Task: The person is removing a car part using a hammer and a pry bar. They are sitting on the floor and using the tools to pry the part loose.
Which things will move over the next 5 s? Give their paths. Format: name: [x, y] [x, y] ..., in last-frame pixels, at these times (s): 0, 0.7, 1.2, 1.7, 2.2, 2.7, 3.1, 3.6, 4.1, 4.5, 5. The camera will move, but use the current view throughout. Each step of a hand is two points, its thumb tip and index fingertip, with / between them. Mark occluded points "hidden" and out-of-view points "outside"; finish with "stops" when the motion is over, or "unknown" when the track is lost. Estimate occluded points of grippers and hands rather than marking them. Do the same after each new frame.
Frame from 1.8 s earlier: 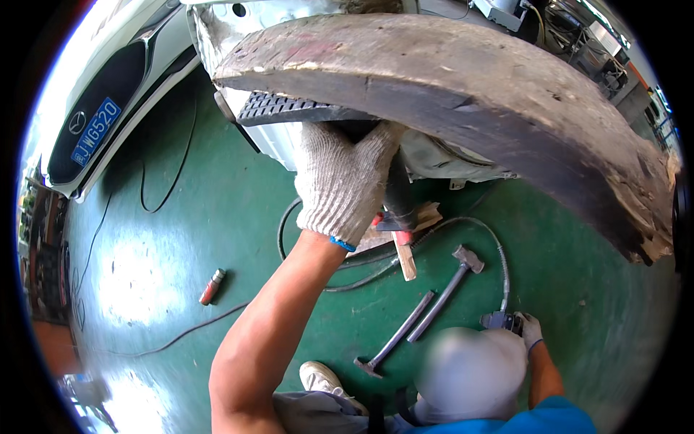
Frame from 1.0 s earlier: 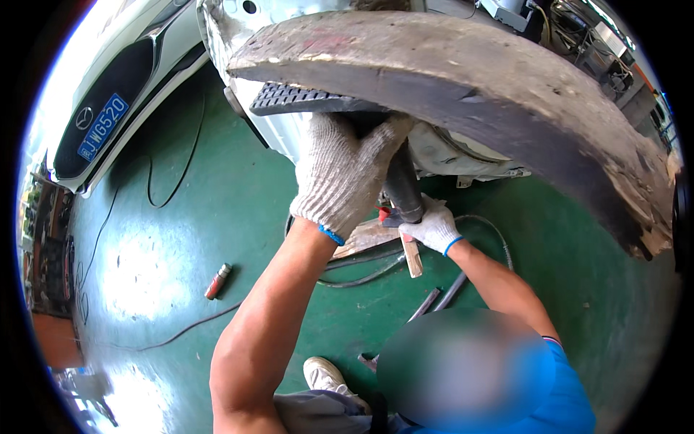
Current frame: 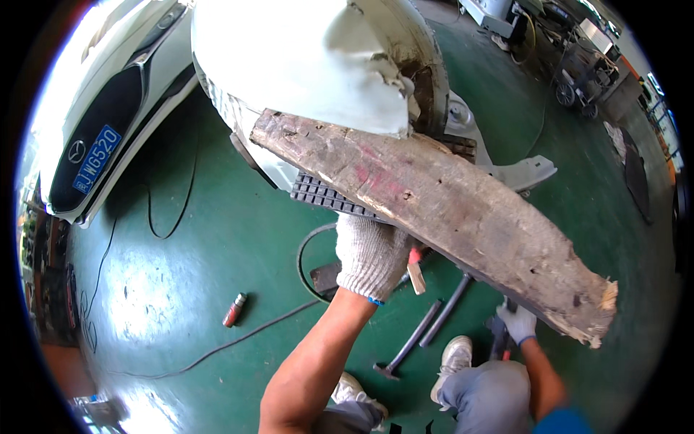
weathered wooden beam: [434, 206] [356, 195] [352, 206] [364, 199] [359, 195] [356, 198] [370, 195] [348, 202] [360, 193] [373, 189] [360, 189]
black hydraulic ram with rubber pad: [363, 214] [292, 179] [279, 187] [288, 188] [285, 186] [283, 186] [295, 180] [272, 184] [281, 180] [296, 179] [284, 178]
hydraulic hand pump with red lever: [503, 345] [515, 377] [513, 373] [516, 368] [517, 366] [519, 367] [516, 370] [511, 369] [518, 366] [507, 368] [509, 369]
left hand: [412, 212]/[394, 190] [343, 187]/[346, 166] [340, 194]/[342, 175] [352, 194]/[350, 173] [353, 188]/[346, 165] [350, 193]/[343, 174] [362, 185]/[354, 166] [340, 191]/[335, 177] [345, 184]/[342, 165] [363, 188]/[355, 165] [353, 183]/[347, 166]
right hand: [498, 311]/[514, 294] [511, 389]/[506, 380] [509, 393]/[502, 379] [516, 390]/[513, 381] [515, 395]/[511, 385] [517, 393]/[514, 385] [510, 395]/[510, 388] [508, 392]/[507, 382] [516, 386]/[514, 376] [497, 395]/[499, 384] [503, 395]/[505, 382]

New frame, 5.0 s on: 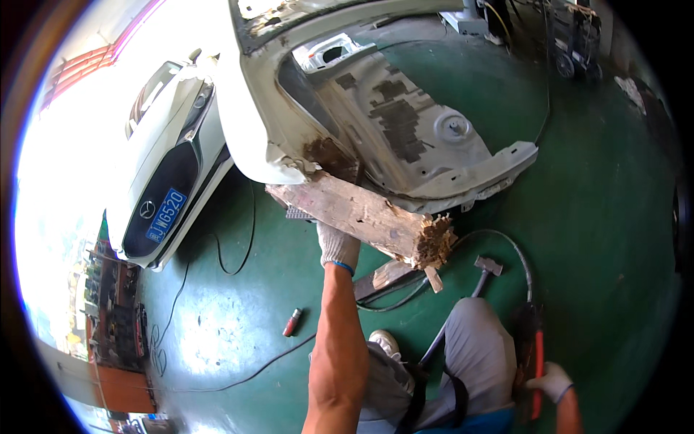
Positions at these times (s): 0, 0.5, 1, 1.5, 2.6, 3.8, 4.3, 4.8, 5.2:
weathered wooden beam: [356, 214] [346, 221] [346, 215] [322, 202] [346, 181] [343, 189] [344, 192] [340, 187] [325, 185]
black hydraulic ram with rubber pad: [303, 215] [294, 217] [295, 212] hidden [386, 225] [389, 232] [386, 234] [386, 229] [384, 223]
hydraulic hand pump with red lever: [535, 358] [536, 357] [530, 358] [550, 350] [525, 362] [525, 365] [526, 362] [526, 362] [529, 368]
left hand: [348, 210]/[345, 199] [339, 213]/[337, 202] [343, 207]/[343, 197] [328, 203]/[331, 191] [353, 199]/[342, 189] [352, 220]/[346, 196] [347, 210]/[336, 192] [344, 202]/[340, 194] [346, 198]/[342, 200]
right hand: [529, 386]/[533, 373] [534, 384]/[536, 373] [528, 367]/[537, 349] [388, 237]/[375, 188] [515, 386]/[525, 379] [517, 397]/[519, 385] [515, 397]/[517, 389] [518, 397]/[523, 386] [531, 393]/[535, 384]

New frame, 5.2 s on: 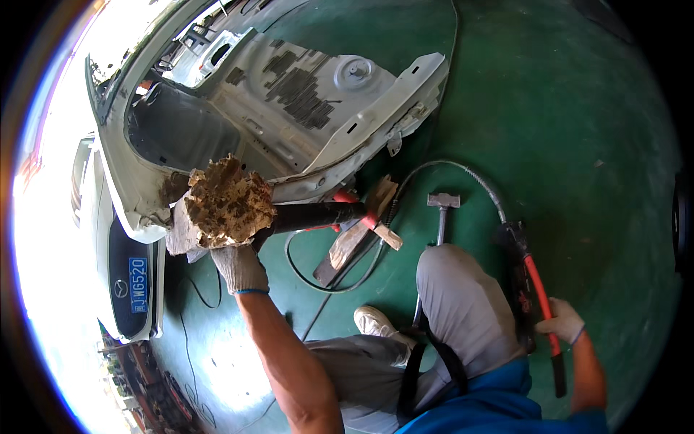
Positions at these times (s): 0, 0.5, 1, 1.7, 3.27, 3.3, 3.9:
weathered wooden beam: [215, 209] [208, 209] [190, 216] [191, 213] [194, 206] [196, 206] [188, 207]
left hand: [238, 213]/[240, 214] [252, 211]/[245, 210] [268, 210]/[255, 206] [266, 208]/[254, 206] [270, 207]/[259, 207] stops

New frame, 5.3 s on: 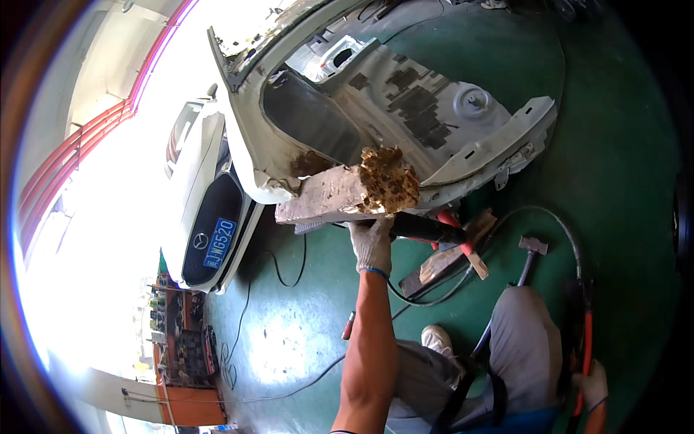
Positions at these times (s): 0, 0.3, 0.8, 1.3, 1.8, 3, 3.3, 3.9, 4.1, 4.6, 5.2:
weathered wooden beam: [347, 192] [350, 190] [350, 190] [358, 186] [356, 187] [351, 240] [361, 231] [367, 225] [345, 241] [351, 236] [360, 238]
black hydraulic ram with rubber pad: [403, 226] [408, 225] [409, 225] [411, 222] [409, 224] [418, 234] [412, 232] [418, 225] [406, 238] [417, 233] [415, 236]
left hand: [390, 208]/[378, 206] [394, 209]/[377, 204] [393, 207]/[378, 202] [396, 206]/[382, 201] [394, 207]/[380, 199] [408, 216]/[390, 205] [405, 222]/[387, 210] [413, 213]/[394, 201] [399, 226]/[381, 215] [407, 214]/[390, 203] [410, 216]/[399, 217]
right hand: [577, 379]/[579, 364] [569, 376]/[577, 362] [573, 379]/[580, 366] [567, 381]/[574, 367] [566, 372]/[568, 369] [569, 371]/[575, 361] [569, 361]/[575, 352] [597, 289]/[602, 285] [593, 282]/[589, 289] [601, 268]/[602, 275] [599, 269]/[598, 271]

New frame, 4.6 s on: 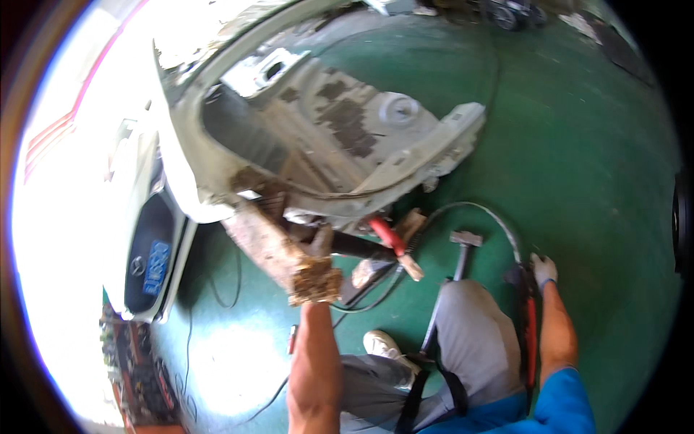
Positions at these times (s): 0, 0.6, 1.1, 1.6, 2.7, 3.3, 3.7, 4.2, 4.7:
weathered wooden beam: [278, 252] [286, 253] [281, 260] [279, 260] [282, 262] [290, 246] [283, 258] [264, 307] [208, 285]
black hydraulic ram with rubber pad: [342, 243] [340, 246] [342, 245] [335, 249] [334, 251] [345, 241] [344, 244] [330, 260] [321, 250]
hydraulic hand pump with red lever: [529, 323] [525, 319] [525, 319] [520, 322] [519, 321] [520, 305] stops
left hand: [330, 226]/[312, 217] [333, 227]/[322, 229] [329, 231]/[309, 225] [324, 236]/[308, 228] [325, 234]/[316, 227] [335, 230]/[329, 225] [338, 241]/[330, 234] [323, 254]/[314, 248] [311, 238]/[305, 239]
right hand: [534, 254]/[537, 261] [533, 256]/[533, 258] [531, 265]/[529, 260] [525, 269]/[524, 261] [526, 258]/[528, 258] [524, 239]/[534, 231] [404, 272]/[409, 269] [377, 251]/[367, 255] [371, 232]/[367, 236]

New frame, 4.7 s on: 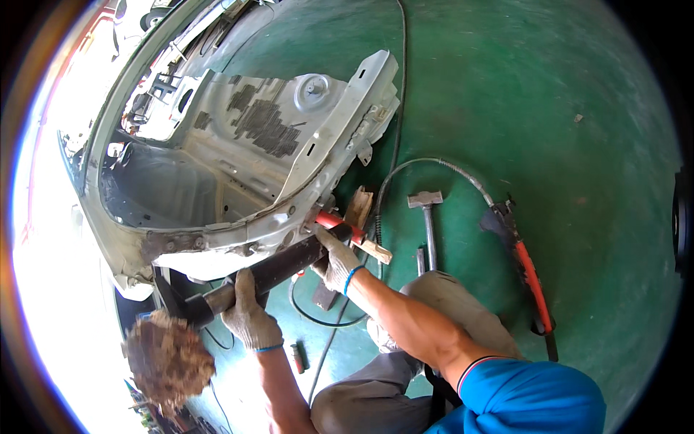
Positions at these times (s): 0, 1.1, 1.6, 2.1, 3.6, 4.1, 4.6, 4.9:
weathered wooden beam: [169, 358] [160, 280] [172, 287] [180, 296] [238, 224] [236, 216] [232, 214] [217, 213]
black hydraulic ram with rubber pad: [269, 272] [289, 246] [300, 248] [301, 259] [294, 248] [293, 242] [288, 244] [279, 246]
hydraulic hand pump with red lever: [527, 277] [527, 277] [527, 277] [527, 277] [526, 252] [530, 248] [527, 254] [529, 258]
left hand: [243, 272]/[243, 271] [269, 235]/[260, 230] [274, 237]/[267, 230] [284, 247]/[270, 238] [277, 240]/[274, 243] [273, 235]/[266, 238] [271, 234]/[257, 235] [262, 235]/[250, 237]
right hand: [319, 229]/[317, 235] [203, 301]/[180, 154] [188, 288]/[189, 193] [197, 302]/[195, 201] [510, 202]/[505, 199] [515, 194]/[509, 190] [507, 188]/[514, 189] [510, 188]/[513, 190]

